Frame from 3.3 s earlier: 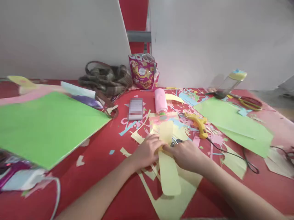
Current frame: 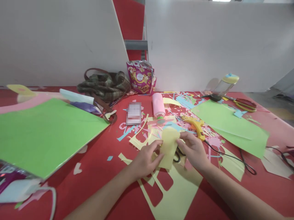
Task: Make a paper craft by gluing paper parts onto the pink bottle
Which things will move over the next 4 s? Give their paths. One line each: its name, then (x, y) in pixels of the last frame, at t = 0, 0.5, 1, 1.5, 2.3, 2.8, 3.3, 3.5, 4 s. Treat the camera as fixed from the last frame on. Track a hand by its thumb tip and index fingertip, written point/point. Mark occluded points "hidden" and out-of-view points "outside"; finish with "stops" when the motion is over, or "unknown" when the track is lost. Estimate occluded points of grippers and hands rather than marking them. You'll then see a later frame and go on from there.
folded yellow paper strip: (168, 148) (160, 147) (157, 145) (157, 143) (152, 140) (153, 140) stops
yellow hot glue gun: (196, 125) (192, 122) (195, 122) (199, 115) (188, 122) (185, 131) stops
left hand: (164, 154)/(168, 144) (157, 142)/(158, 141) (155, 140)/(155, 138) (153, 140)/(154, 140) (145, 138)/(149, 137) (147, 139)/(151, 138) (149, 140)/(153, 139) stops
right hand: (178, 140)/(177, 140) (191, 128)/(191, 127) (195, 128)/(198, 130) (196, 126)/(197, 124) (183, 137)/(180, 134) (181, 141)/(181, 138) unknown

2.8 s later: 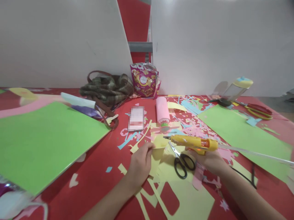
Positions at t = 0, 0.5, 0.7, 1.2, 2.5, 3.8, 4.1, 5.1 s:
folded yellow paper strip: (158, 152) (158, 151) (159, 151) (159, 151) (157, 151) (160, 151) (160, 151) (170, 166)
yellow hot glue gun: (194, 144) (193, 144) (193, 145) (192, 144) (204, 126) stops
left hand: (151, 150)/(155, 149) (152, 152)/(157, 150) (152, 152)/(157, 150) (153, 152)/(157, 150) (151, 150)/(154, 148) (154, 152)/(157, 152) (154, 152)/(158, 152) (164, 160)/(165, 161)

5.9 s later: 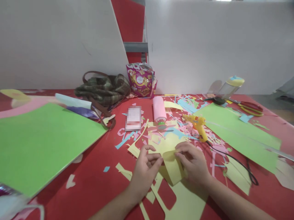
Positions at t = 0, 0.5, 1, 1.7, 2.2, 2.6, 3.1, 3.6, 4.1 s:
folded yellow paper strip: (173, 167) (171, 166) (171, 164) (172, 164) (174, 171) (174, 175) (166, 160) (155, 150) (154, 147)
left hand: (162, 157)/(156, 152) (163, 158)/(165, 153) (164, 158)/(166, 153) (166, 159)/(167, 162) (167, 157)/(164, 163) (162, 154)/(162, 166) (164, 158)/(159, 143) (156, 151)/(152, 137) (155, 157)/(157, 150)
right hand: (177, 153)/(176, 155) (175, 156)/(176, 157) (174, 154)/(175, 155) (174, 154)/(174, 150) (173, 153)/(174, 156) (176, 158)/(171, 159) (171, 163)/(172, 166) (180, 156)/(178, 154) (180, 161)/(185, 159)

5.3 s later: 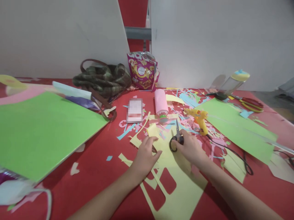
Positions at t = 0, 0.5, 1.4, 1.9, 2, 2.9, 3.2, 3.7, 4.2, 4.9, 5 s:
folded yellow paper strip: (156, 139) (155, 134) (159, 147) (168, 163) (163, 164) (153, 151) (152, 136) (151, 127) (150, 123) (152, 124) (153, 125)
yellow hot glue gun: (199, 117) (199, 117) (199, 117) (199, 117) (199, 117) (199, 117) (208, 119) (205, 126) (199, 135) (195, 142) (195, 142)
black-handled scissors: (177, 138) (184, 138) (183, 143) stops
left hand: (158, 150)/(159, 141) (158, 145)/(157, 135) (150, 134)/(155, 133) (166, 149)/(167, 151) (166, 150)/(165, 149) (154, 146)/(156, 145) (147, 142)/(153, 139) (149, 143)/(153, 131) (153, 141)/(153, 131) (153, 142)/(155, 133) (154, 142)/(156, 134)
right hand: (175, 141)/(179, 141) (182, 136)/(187, 139) (173, 149)/(170, 147) (178, 149)/(169, 151) (181, 146)/(172, 146) (199, 126)/(201, 123) (198, 127)/(200, 134) (193, 135)/(190, 139) (187, 144)/(184, 147) (185, 150)/(187, 156) (185, 151)/(189, 159)

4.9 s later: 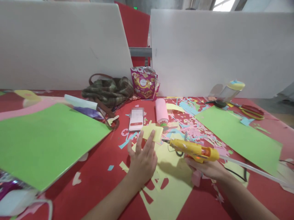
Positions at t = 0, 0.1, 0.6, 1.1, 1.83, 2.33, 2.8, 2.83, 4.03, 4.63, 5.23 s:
folded yellow paper strip: (153, 133) (153, 133) (155, 134) (155, 134) (155, 134) (156, 135) (156, 135) (156, 135) (156, 135) (154, 133) (147, 129)
yellow hot glue gun: (195, 151) (194, 151) (194, 152) (194, 152) (195, 150) (196, 148) (198, 147) (198, 147) (202, 128) (199, 130) (201, 133)
left hand: (154, 151)/(156, 142) (155, 151)/(157, 143) (155, 152)/(157, 144) (155, 152)/(157, 144) (156, 153)/(157, 144) (157, 154)/(158, 143) (157, 154)/(158, 145) (157, 154)/(158, 145) (158, 154)/(159, 144) (157, 153)/(158, 142) (150, 148)/(152, 137)

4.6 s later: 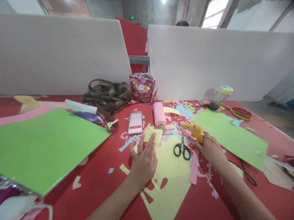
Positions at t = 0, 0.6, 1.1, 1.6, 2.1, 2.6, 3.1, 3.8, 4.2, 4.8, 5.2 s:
folded yellow paper strip: (153, 135) (146, 131) (139, 128) (113, 130) (125, 152) (115, 148) (125, 151) (129, 153) stops
pink paper-wrapped bottle: (159, 114) (159, 113) (155, 111) (150, 134) (157, 160) (174, 154) (158, 164) (155, 164) stops
left hand: (156, 154)/(156, 143) (149, 149)/(151, 138) (144, 144)/(145, 134) (128, 145)/(125, 132) (132, 166)/(137, 153) (127, 164)/(126, 150) (130, 168)/(134, 154) (137, 173)/(140, 161) (138, 173)/(142, 165) (138, 173)/(142, 164) (138, 174)/(142, 168)
right hand: (194, 142)/(201, 138) (161, 122)/(167, 117) (152, 115)/(160, 107) (151, 143)/(156, 124) (156, 165)/(163, 145) (166, 170)/(187, 138) (157, 167)/(167, 147) (155, 168)/(163, 148) (155, 168)/(163, 150) stops

